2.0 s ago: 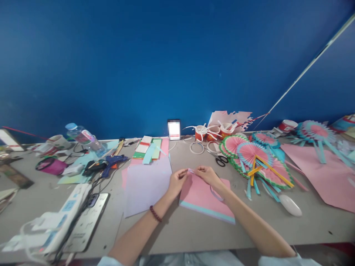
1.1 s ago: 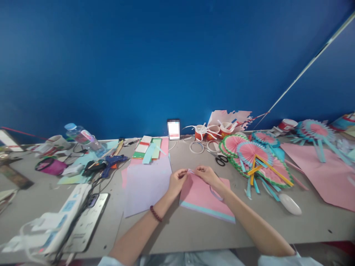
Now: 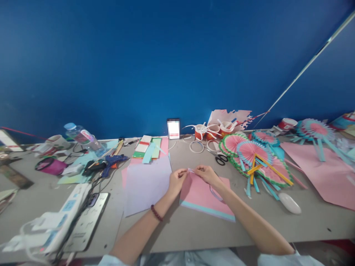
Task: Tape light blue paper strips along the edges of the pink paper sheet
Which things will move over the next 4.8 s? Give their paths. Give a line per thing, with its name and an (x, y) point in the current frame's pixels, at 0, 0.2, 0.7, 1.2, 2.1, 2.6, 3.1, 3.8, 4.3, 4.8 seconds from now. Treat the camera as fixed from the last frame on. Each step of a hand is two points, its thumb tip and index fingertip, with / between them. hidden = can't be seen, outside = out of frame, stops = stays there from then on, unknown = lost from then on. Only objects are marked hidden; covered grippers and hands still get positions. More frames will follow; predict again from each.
pale lavender paper strip: (211, 189) (211, 189) (212, 189) (211, 189) (211, 189) (211, 189) (213, 189) (192, 170) stops

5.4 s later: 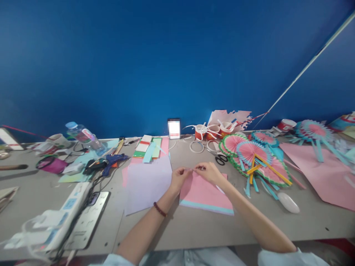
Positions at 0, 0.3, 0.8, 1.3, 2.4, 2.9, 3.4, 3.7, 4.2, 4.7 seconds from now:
pink paper sheet with blue edge: (205, 191) (204, 190) (204, 189) (205, 190) (203, 185) (202, 184) (202, 184) (201, 182) (198, 179) (199, 181)
left hand: (193, 170)/(192, 172) (191, 168)/(190, 173) (186, 165)/(187, 173) (191, 169)/(190, 170) (188, 166)/(187, 170) (188, 166)/(187, 170) (188, 165)/(187, 170) (190, 168)/(189, 168) stops

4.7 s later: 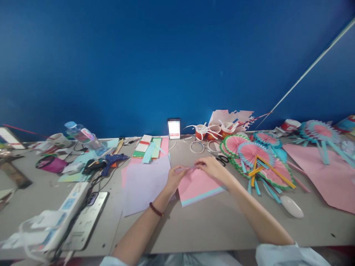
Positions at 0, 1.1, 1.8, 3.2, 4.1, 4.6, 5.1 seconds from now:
pink paper sheet with blue edge: (199, 183) (196, 182) (191, 175) (190, 173) (187, 171) (187, 172) (189, 169)
left hand: (189, 169)/(189, 171) (187, 167)/(186, 168) (192, 164)/(191, 168) (191, 164)/(192, 165) (186, 162)/(190, 165) (185, 162)/(188, 166) (189, 162)/(191, 165)

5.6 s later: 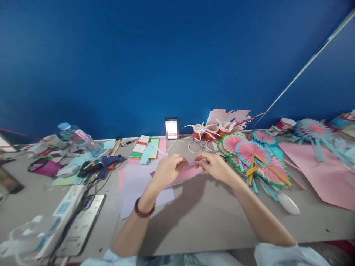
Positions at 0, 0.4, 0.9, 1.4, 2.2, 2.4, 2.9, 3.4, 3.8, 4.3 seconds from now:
pink paper sheet with blue edge: (185, 173) (178, 189) (182, 180) (174, 185) (180, 176) (179, 182) (183, 185) (191, 185) (189, 189) (193, 190)
pale lavender paper strip: (191, 163) (190, 163) (190, 163) (188, 163) (189, 163) (188, 163) (189, 162) (188, 162) (185, 165) (183, 171)
left hand: (184, 162)/(189, 166) (184, 163)/(188, 165) (190, 164)/(192, 162) (183, 164)/(187, 166) (186, 166)/(189, 168) (186, 165)/(188, 171) (186, 164)/(186, 173) (191, 166)/(195, 157) (183, 172)/(185, 164) (194, 187)/(194, 175)
right hand: (197, 163)/(194, 164) (197, 160)/(194, 159) (196, 162)/(191, 158) (194, 165)/(186, 162) (198, 165)/(189, 160) (198, 164)/(191, 161) (199, 164)/(190, 162) (197, 162)/(189, 158) (191, 165)/(184, 163) (189, 166)/(184, 164)

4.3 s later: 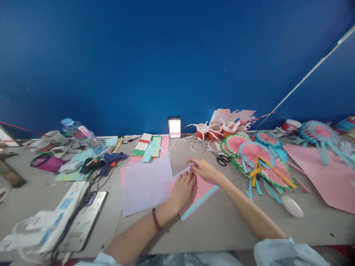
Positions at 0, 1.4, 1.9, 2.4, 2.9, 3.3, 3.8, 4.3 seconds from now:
left hand: (197, 187)/(197, 175) (195, 187)/(196, 177) (194, 188)/(195, 178) (194, 187)/(194, 176) (194, 187)/(194, 176) (194, 188)/(194, 176) (195, 188)/(193, 173) (194, 188)/(190, 173)

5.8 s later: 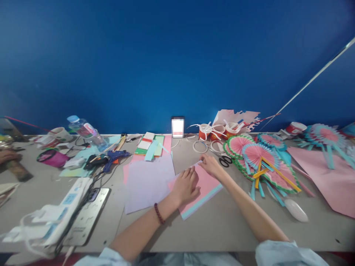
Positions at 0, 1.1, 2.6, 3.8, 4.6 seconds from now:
right hand: (201, 162)/(200, 161) (202, 171)/(199, 162) (198, 177)/(192, 168) stops

